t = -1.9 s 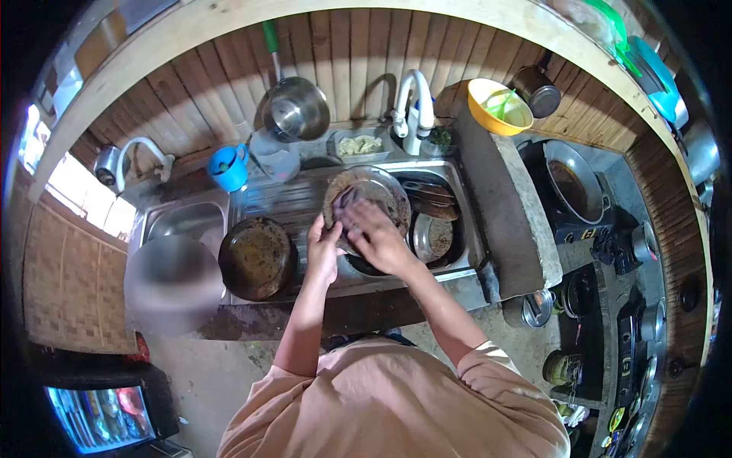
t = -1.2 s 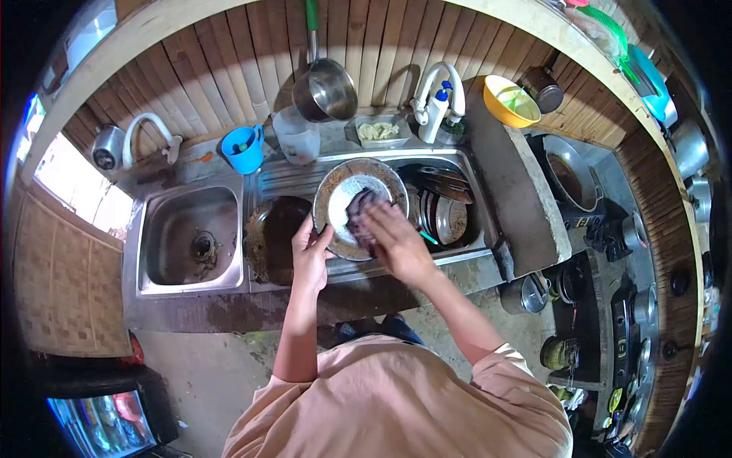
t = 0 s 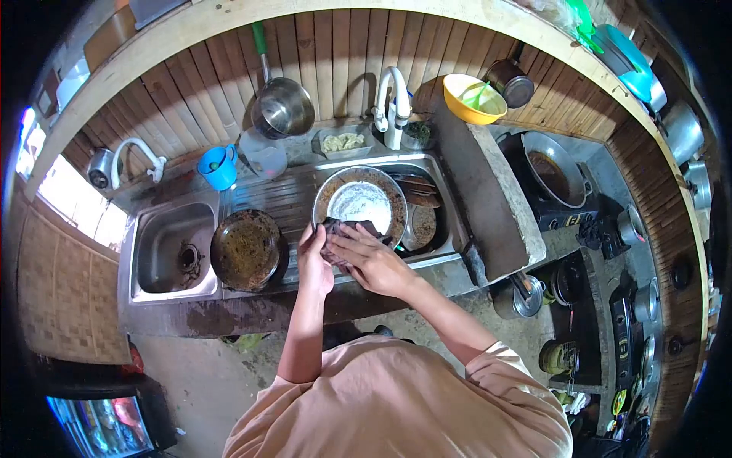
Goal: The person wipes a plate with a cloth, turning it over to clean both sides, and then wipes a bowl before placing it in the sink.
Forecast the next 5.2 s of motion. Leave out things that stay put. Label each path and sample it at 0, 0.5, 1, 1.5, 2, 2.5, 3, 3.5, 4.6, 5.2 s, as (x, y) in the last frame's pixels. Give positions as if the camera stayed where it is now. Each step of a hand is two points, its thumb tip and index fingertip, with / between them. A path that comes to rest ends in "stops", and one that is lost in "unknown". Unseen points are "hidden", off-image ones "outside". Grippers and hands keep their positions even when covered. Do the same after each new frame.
dark purple cloth: (343, 237) (344, 238) (368, 191) (366, 192) (381, 205) (369, 228) (400, 208) (362, 185) (349, 210) (356, 192)
brown wooden plate: (359, 210) (356, 215) (357, 216) (352, 230) (350, 226) (355, 214) (349, 201) (357, 216) (365, 214) (359, 217)
left hand: (320, 226)/(326, 216) (318, 230)/(322, 224) (321, 224)/(329, 221) (318, 224)/(326, 225) (317, 214)/(313, 206) (322, 214)/(325, 215) (321, 220)/(317, 208) (328, 235)/(326, 220) stops
right hand: (351, 268)/(331, 247) (357, 268)/(340, 249) (377, 217)/(371, 192) (376, 216)/(367, 190) (382, 215)/(382, 197) (383, 245)/(373, 227) (389, 216)/(404, 194) (371, 208)/(368, 182) (352, 237)/(337, 218) (360, 212)/(357, 192)

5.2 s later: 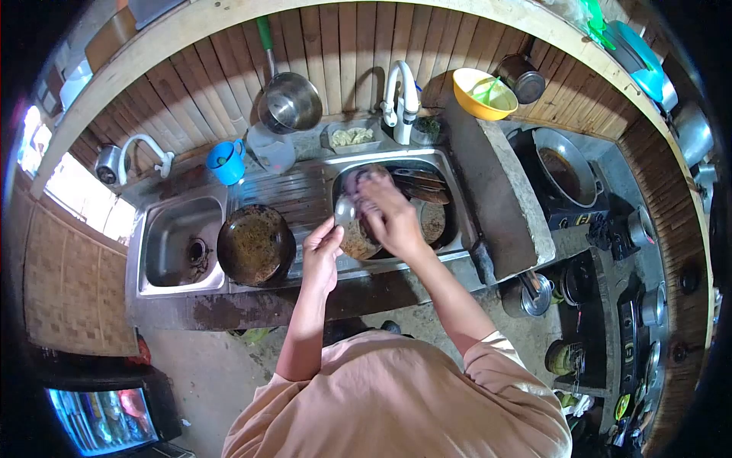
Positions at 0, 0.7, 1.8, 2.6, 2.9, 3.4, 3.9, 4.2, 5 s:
dark purple cloth: (363, 188) (372, 188) (378, 202) (306, 227) (296, 240) (293, 248) (277, 245) (320, 243) (438, 215)
brown wooden plate: (366, 213) (359, 212) (340, 206) (276, 248) (262, 255) (255, 242) stops
left hand: (337, 230)/(335, 216) (320, 229)/(319, 216) (293, 225)/(290, 212) (253, 280)/(253, 266) (255, 288)/(257, 276) (260, 282)/(262, 269) (288, 253)/(291, 241) (325, 253)/(319, 239) (407, 184)/(423, 166)
right hand: (366, 209)/(363, 188) (377, 209)/(373, 188) (387, 222)/(383, 199) (299, 234)/(292, 214) (294, 247)/(284, 230) (297, 252)/(284, 237) (286, 267)/(274, 239) (327, 277)/(320, 239) (440, 234)/(443, 212)

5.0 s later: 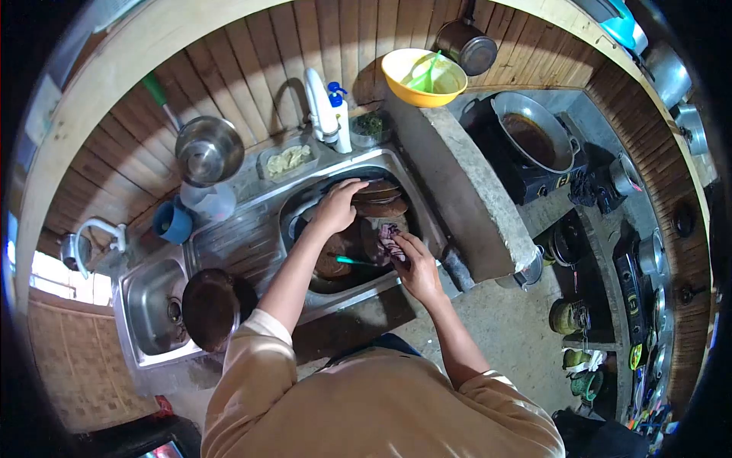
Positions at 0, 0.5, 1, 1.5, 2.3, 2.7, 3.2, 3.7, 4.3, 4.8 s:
dark purple cloth: (391, 240) (402, 228) (405, 227) (392, 227) (294, 268) (270, 260) (245, 284) (246, 281) (294, 293) (271, 267)
dark brown wooden plate: (375, 189) (379, 186) (372, 172) (348, 175) (290, 239) (294, 255) (284, 275) (279, 281) (281, 264) (305, 270)
left hand: (351, 207)/(366, 183) (353, 194)/(374, 178) (344, 180)/(362, 160) (321, 186)/(329, 163) (278, 273)/(255, 247) (284, 293)/(263, 260) (276, 317)/(251, 278) (274, 322)/(249, 282) (243, 292)/(247, 272) (262, 289)/(265, 267)
right hand: (398, 261)/(395, 236) (408, 247)/(405, 222) (409, 243)/(409, 220) (394, 246)/(397, 218) (313, 293)/(295, 268) (283, 285)/(262, 254) (269, 301)/(235, 274) (269, 295)/(238, 273) (318, 317)/(285, 303) (295, 288)/(263, 269)

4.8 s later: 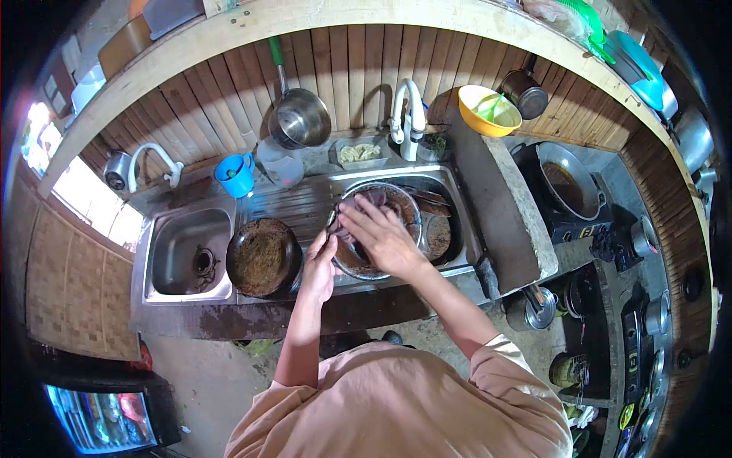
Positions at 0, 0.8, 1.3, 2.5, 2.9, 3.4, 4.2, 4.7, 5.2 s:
dark purple cloth: (352, 214) (406, 209) (381, 243) (364, 201) (351, 209) (348, 210) (354, 249) (394, 201) (369, 218)
dark brown wooden plate: (375, 230) (357, 223) (366, 227) (363, 229) (366, 231) (366, 229) (342, 210) (338, 210) (326, 212)
left hand: (333, 236)/(338, 220) (313, 219)/(310, 218) (329, 224)/(339, 225) (346, 252)/(345, 229) (345, 249)/(345, 227) (344, 246)/(345, 226) (301, 231)/(301, 219) (296, 233)/(295, 215) (288, 234)/(286, 217)
right hand: (366, 239)/(346, 213) (398, 222)/(402, 200) (391, 253)/(382, 240) (367, 227)/(357, 206) (360, 232)/(350, 213) (361, 231)/(348, 213) (369, 277)/(349, 261) (407, 206)/(401, 190) (374, 249)/(368, 211)

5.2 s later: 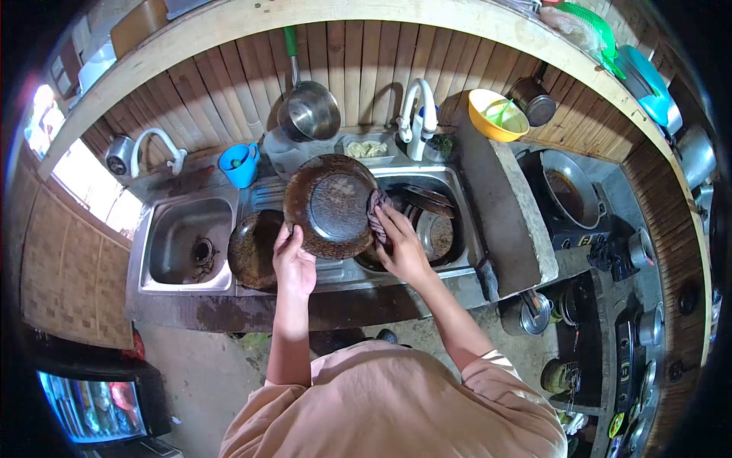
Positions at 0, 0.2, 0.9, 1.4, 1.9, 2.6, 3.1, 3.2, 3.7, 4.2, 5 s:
dark purple cloth: (377, 214) (391, 219) (335, 210) (362, 183) (304, 244) (300, 251) (292, 247) (300, 246) (357, 252) (426, 224) (461, 209)
dark brown wooden plate: (333, 206) (322, 199) (354, 222) (309, 221) (272, 254) (262, 251) stops
left hand: (295, 227)/(294, 209) (286, 222)/(285, 202) (320, 239)/(321, 219) (271, 247)/(270, 228) (259, 284)/(262, 268) (266, 287)/(271, 271) (300, 260)/(300, 243) (306, 258)/(306, 246) (356, 251)/(354, 247) (419, 231)/(418, 211) (420, 192)/(415, 193)
right hand: (380, 246)/(377, 208) (395, 239)/(393, 209) (343, 240)/(331, 213) (360, 197)/(360, 166) (297, 250)/(286, 227) (299, 260)/(291, 241) (291, 271)/(287, 232) (297, 276)/(293, 233) (354, 276)/(357, 236) (429, 246)/(428, 220) (463, 226)/(466, 202)

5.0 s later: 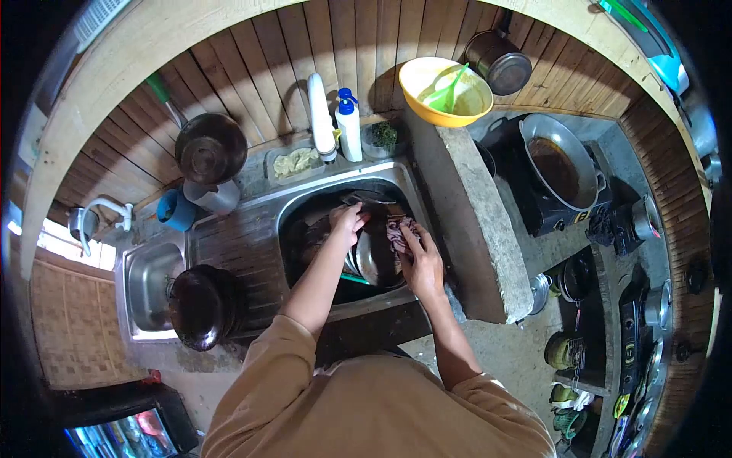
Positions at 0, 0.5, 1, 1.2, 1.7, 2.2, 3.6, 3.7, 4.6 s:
dark purple cloth: (399, 235) (404, 235) (328, 252) (291, 261) (231, 275) (224, 298) (246, 335) (258, 342) (229, 327)
reddish-brown wooden plate: (373, 206) (366, 206) (324, 234) (310, 254) (268, 288) (245, 313) (246, 290) (248, 287) (288, 316)
left hand: (361, 203)/(357, 204) (352, 209)/(348, 204) (300, 265)/(302, 249) (287, 287)/(287, 270) (253, 318)/(252, 299) (234, 337)/(234, 326) (224, 326)/(218, 310) (225, 322)/(222, 310) (259, 334)/(263, 321)
right hand: (405, 254)/(404, 226) (405, 250)/(413, 223) (340, 268)/(333, 248) (306, 284)/(292, 265) (252, 306)/(237, 291) (236, 321)/(224, 306) (273, 355)/(254, 350) (280, 362)/(260, 356) (255, 348)/(235, 338)

